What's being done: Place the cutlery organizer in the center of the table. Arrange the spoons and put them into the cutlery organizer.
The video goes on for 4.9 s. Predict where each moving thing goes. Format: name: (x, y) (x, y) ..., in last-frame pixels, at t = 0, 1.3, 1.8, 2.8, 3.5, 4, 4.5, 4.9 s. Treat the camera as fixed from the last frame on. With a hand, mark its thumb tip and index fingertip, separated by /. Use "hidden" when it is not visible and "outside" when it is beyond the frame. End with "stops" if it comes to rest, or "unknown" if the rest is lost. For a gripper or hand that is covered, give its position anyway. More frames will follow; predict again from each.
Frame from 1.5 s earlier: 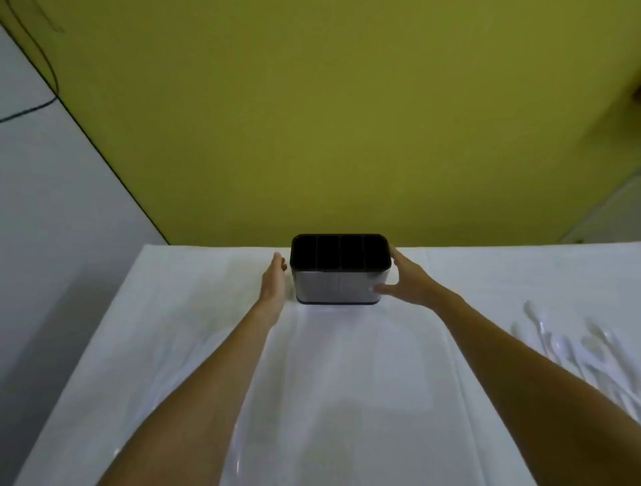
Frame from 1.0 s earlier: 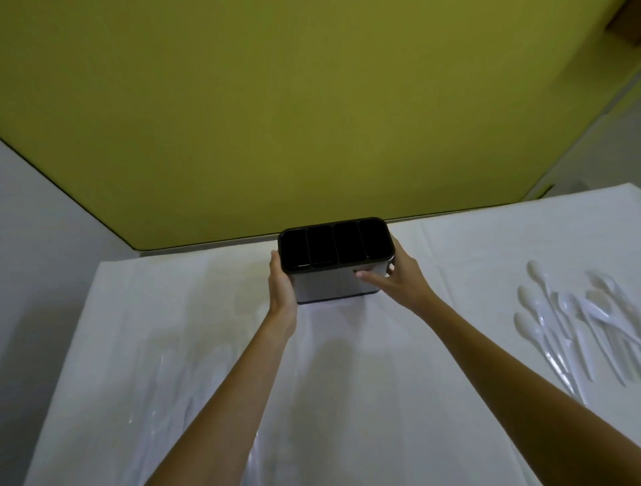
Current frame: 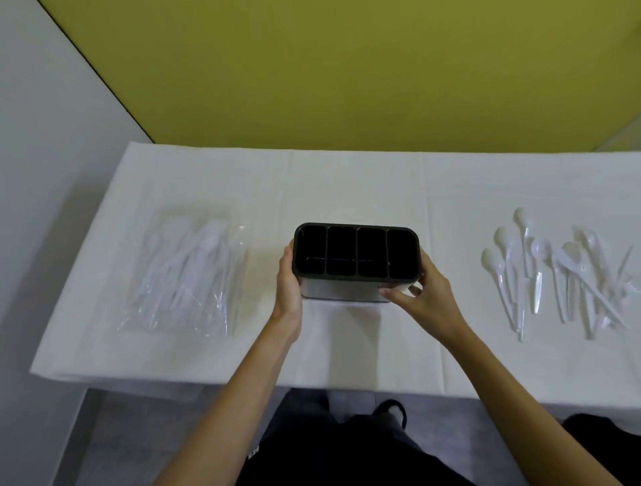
bunch of white plastic spoons: (519, 266) (519, 266) (517, 264) (531, 261) (533, 242) (559, 232) (575, 276) (539, 277)
left hand: (291, 249)/(317, 247) (514, 242)/(493, 230) (508, 264)/(485, 252) (523, 235)/(490, 231) (485, 238)/(477, 242) (486, 229)/(489, 245) (507, 228)/(517, 237) (540, 245)/(522, 238)
right hand: (381, 291)/(399, 238) (567, 301)/(569, 284) (538, 269)/(547, 277) (586, 255)/(583, 265) (535, 226)/(552, 235) (561, 225)/(563, 233) (567, 269)/(576, 287) (558, 272)/(541, 278)

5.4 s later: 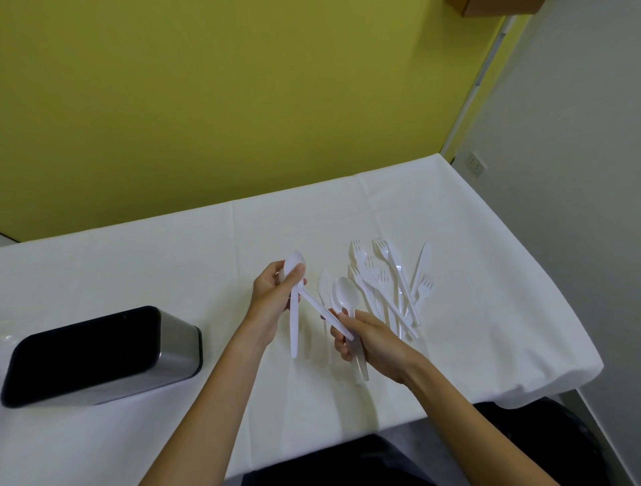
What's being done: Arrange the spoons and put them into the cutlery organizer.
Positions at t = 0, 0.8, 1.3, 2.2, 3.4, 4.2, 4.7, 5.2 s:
bunch of white plastic spoons: (329, 311) (337, 308) (346, 305) (343, 316) (166, 251) (49, 344) (33, 352) (30, 359)
left hand: (301, 263)/(301, 265) (317, 276)/(318, 282) (333, 256)/(332, 257) (332, 278)/(333, 279) (14, 258)/(48, 252) outside/(50, 332) (6, 367)/(56, 338) (1, 367)/(48, 341)
right hand: (336, 313)/(322, 326) (330, 300)/(339, 322) (333, 308)/(339, 318) (324, 315)/(321, 318) (143, 255)/(147, 279) (3, 375)/(25, 352) (8, 373)/(1, 325) outside/(1, 309)

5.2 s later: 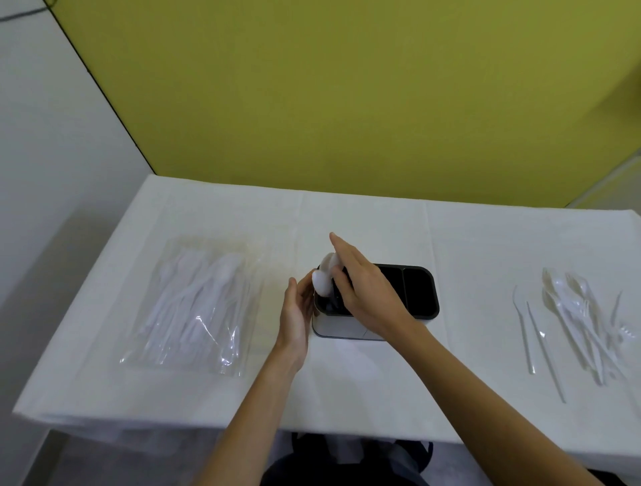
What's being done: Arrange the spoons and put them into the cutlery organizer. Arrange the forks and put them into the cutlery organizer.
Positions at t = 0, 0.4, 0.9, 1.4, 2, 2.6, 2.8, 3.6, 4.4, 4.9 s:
bunch of white plastic forks: (580, 320) (580, 320) (580, 320) (580, 320) (577, 318) (577, 317) (570, 319) (560, 322) (590, 322) (585, 302)
left hand: (297, 279)/(327, 271) (294, 273)/(324, 265) (355, 181)/(378, 178) (533, 268)/(530, 267) (568, 279)/(542, 281) (539, 258)/(537, 257) (527, 267)/(522, 267) (535, 305)/(524, 309) (603, 307)/(577, 302) (570, 283)/(570, 288)
right hand: (332, 265)/(330, 234) (328, 271)/(330, 238) (438, 265)/(450, 229) (594, 329)/(597, 306) (635, 333)/(635, 333) (619, 319)/(629, 322) (631, 310)/(633, 315) (578, 313)/(600, 320) outside (613, 295)/(617, 304)

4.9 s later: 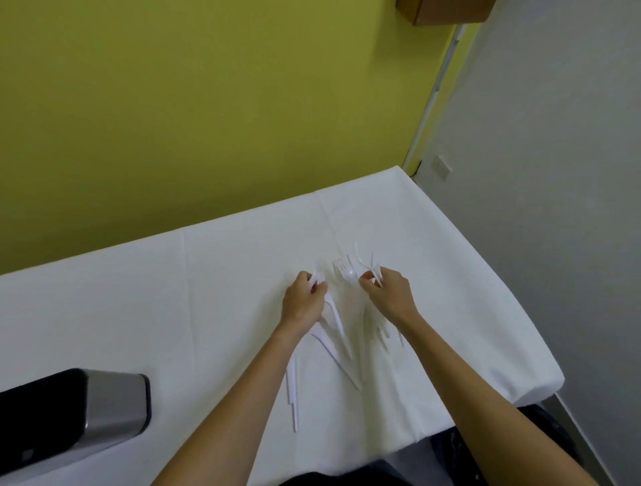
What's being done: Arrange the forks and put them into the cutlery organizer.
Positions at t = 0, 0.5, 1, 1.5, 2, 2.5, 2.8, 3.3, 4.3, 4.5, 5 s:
bunch of white plastic forks: (343, 296) (265, 306) (290, 308) (320, 331) (328, 323) (332, 325) (332, 328) (331, 338) (325, 337) (327, 339) (339, 339)
left hand: (322, 282)/(316, 291) (260, 270)/(264, 286) (276, 262)/(288, 279) (311, 278)/(314, 287) (306, 270)/(298, 264) (331, 295)/(314, 267) (328, 300)/(313, 277) (330, 313)/(327, 291) (321, 306)/(312, 304) (325, 309)/(316, 306) (336, 312)/(327, 300)
right hand: (364, 279)/(366, 290) (353, 263)/(359, 272) (340, 278)/(347, 286) (314, 311)/(296, 325) (308, 320)/(325, 334) (315, 328)/(329, 343) (318, 339)/(324, 351) (318, 344)/(315, 347) (370, 306)/(348, 315) (354, 321)/(348, 321) (343, 324)/(330, 330)

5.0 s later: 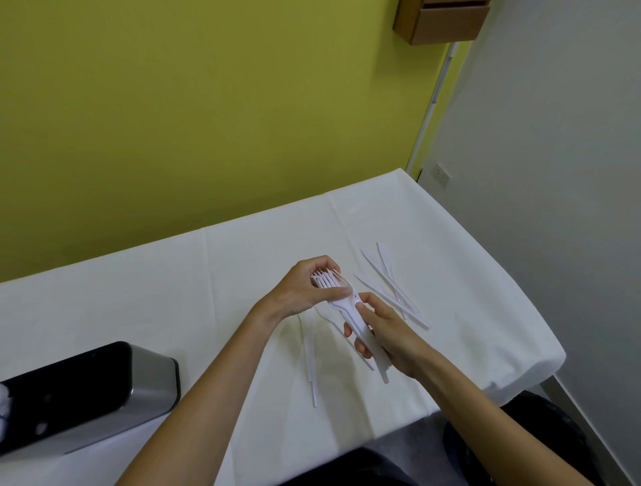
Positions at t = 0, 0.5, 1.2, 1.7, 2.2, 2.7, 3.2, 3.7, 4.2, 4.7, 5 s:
bunch of white plastic forks: (353, 317) (356, 302) (338, 297) (159, 278) (24, 347) (20, 385) outside (24, 389) (25, 387) (31, 394) (32, 392)
left hand: (350, 290)/(341, 280) (338, 257)/(333, 251) (310, 240)/(311, 236) outside/(8, 250) outside outside/(7, 375) outside outside/(3, 376) outside outside outside
right hand: (356, 302)/(345, 308) (351, 308)/(345, 315) (319, 292)/(330, 301) (134, 276)/(150, 291) outside outside/(12, 365) outside (14, 389)/(12, 357) (6, 388)/(7, 356) (16, 371)/(16, 369) (23, 378)/(13, 343)

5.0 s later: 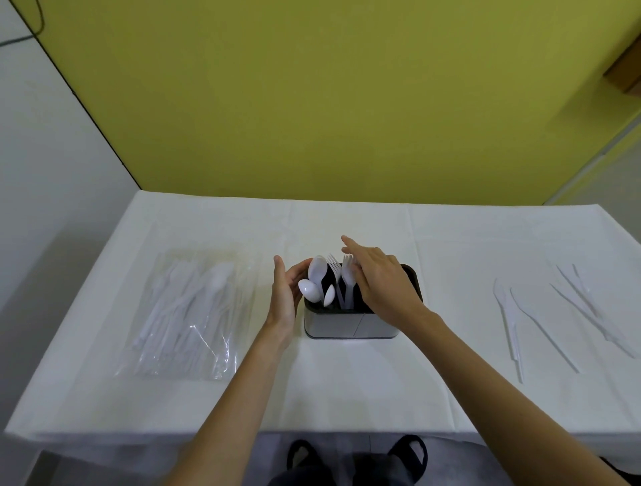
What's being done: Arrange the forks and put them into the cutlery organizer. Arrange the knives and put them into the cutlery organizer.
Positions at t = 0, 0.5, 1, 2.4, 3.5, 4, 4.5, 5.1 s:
bunch of white plastic knives: (555, 321) (555, 321) (555, 321) (582, 289) (586, 306) (581, 311) (599, 307) (590, 310)
left hand: (280, 255)/(320, 260) (345, 177)/(371, 185) (514, 271)/(508, 273) (506, 288)/(495, 282) (531, 263)/(542, 266) (570, 262)/(557, 248) (611, 269)/(596, 262) (600, 265)/(593, 258)
right hand: (356, 264)/(344, 238) (440, 256)/(445, 226) (574, 324)/(567, 311) (597, 297)/(598, 304) (589, 295)/(573, 304) (592, 290)/(592, 304) (598, 295)/(623, 308) (602, 296)/(597, 308)

